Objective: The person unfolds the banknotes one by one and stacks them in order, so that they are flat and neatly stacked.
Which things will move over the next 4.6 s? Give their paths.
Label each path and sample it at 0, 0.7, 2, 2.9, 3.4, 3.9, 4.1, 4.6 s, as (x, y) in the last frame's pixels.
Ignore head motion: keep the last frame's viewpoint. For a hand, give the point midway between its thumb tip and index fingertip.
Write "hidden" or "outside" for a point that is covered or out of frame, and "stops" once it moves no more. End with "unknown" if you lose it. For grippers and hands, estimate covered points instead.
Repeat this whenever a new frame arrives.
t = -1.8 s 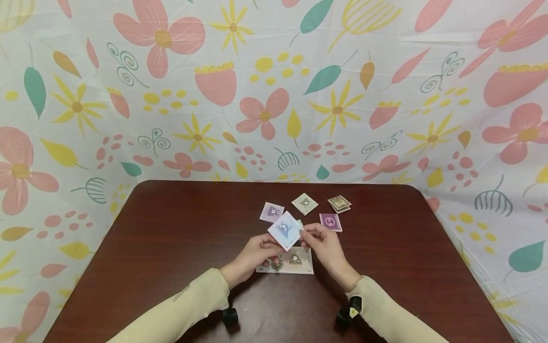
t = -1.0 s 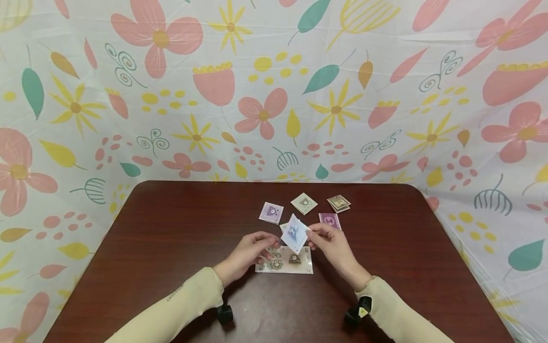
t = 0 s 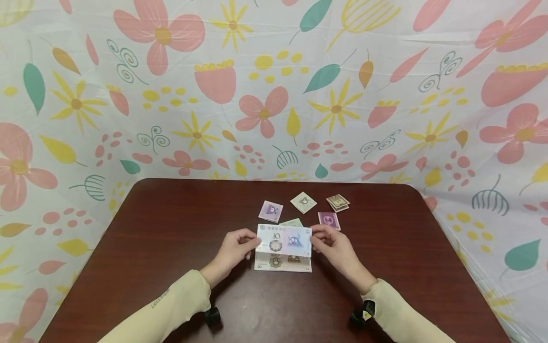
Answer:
blue 10 banknote: (283, 240) (284, 246) (284, 256) stops
left hand: (269, 241) (268, 242) (269, 258) (268, 259) (268, 259) (268, 223) (268, 211) (276, 204)
right hand: (319, 235) (315, 247) (314, 256) stops

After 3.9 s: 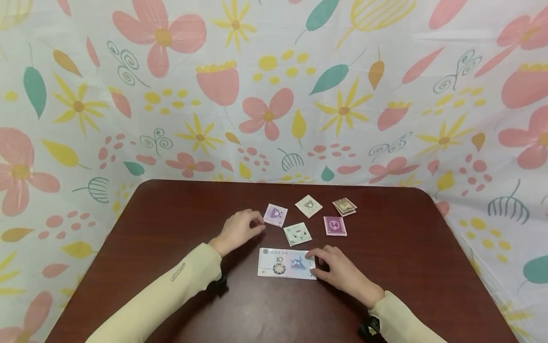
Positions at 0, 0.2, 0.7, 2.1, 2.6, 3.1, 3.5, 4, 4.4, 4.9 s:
light purple 5 banknote: (275, 215) (275, 215) (275, 215) (273, 211) (270, 212) (274, 214) (279, 219) (286, 227) (291, 232) (294, 234)
left hand: (273, 227) (272, 215) (281, 207) (271, 211) (269, 216) (272, 222) (277, 226) (283, 233) (288, 238) (291, 240)
right hand: (319, 265) (319, 265) (319, 265) (320, 266) (319, 266) (319, 266) (319, 265) (318, 258) (318, 239) (317, 240)

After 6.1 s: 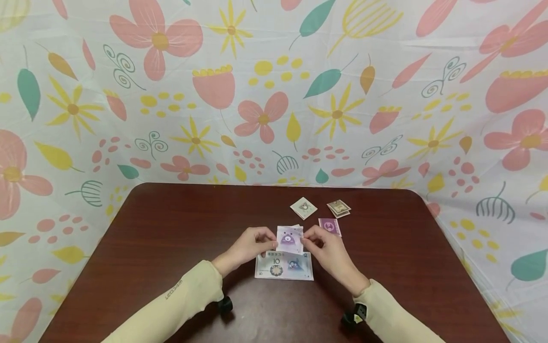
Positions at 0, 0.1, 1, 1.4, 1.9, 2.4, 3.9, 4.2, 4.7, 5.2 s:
light purple 5 banknote: (289, 239) (290, 239) (291, 244) (291, 245) (289, 245) (288, 242) (283, 263) stops
left hand: (286, 245) (287, 244) (282, 227) (286, 228) (281, 227) (276, 232) (272, 261) stops
right hand: (311, 241) (312, 241) (316, 244) (315, 245) (318, 245) (322, 241) (315, 262) stops

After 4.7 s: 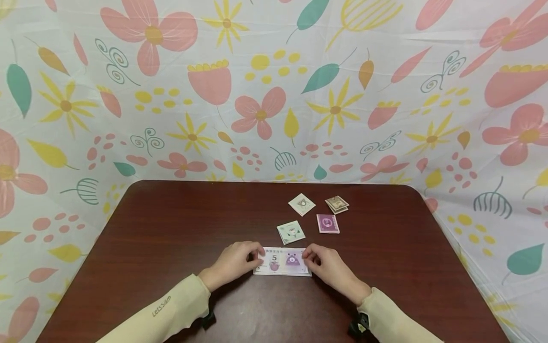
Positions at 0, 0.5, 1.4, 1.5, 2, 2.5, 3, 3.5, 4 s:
right hand: (314, 259) (313, 259) (313, 261) (313, 258) (307, 225) (305, 226) (307, 226) (309, 223) (314, 225)

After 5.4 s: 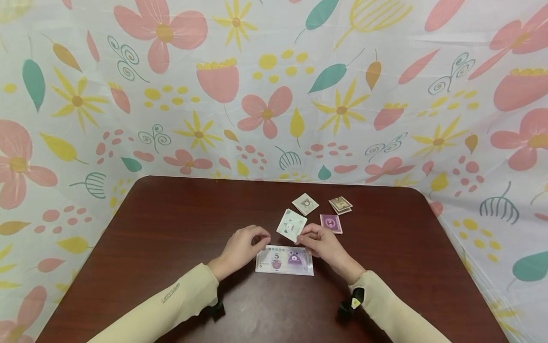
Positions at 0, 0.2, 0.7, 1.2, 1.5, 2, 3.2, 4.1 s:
pale green banknote: (291, 225) (289, 227) (289, 228) (286, 230) (286, 232) (287, 233) stops
right hand: (308, 239) (304, 241) (301, 243) (307, 224) (304, 226) (303, 230) (313, 234) (320, 233)

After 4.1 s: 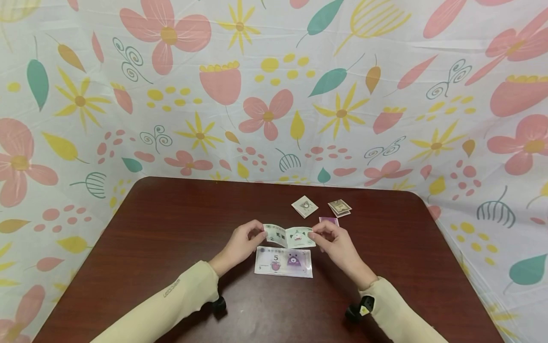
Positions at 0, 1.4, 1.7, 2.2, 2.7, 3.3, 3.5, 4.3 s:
pale green banknote: (288, 237) (282, 259) stops
left hand: (275, 234) (270, 255) (271, 257) stops
right hand: (319, 235) (311, 260) (311, 260) (311, 261) (311, 261) (319, 236) (322, 222) (324, 207)

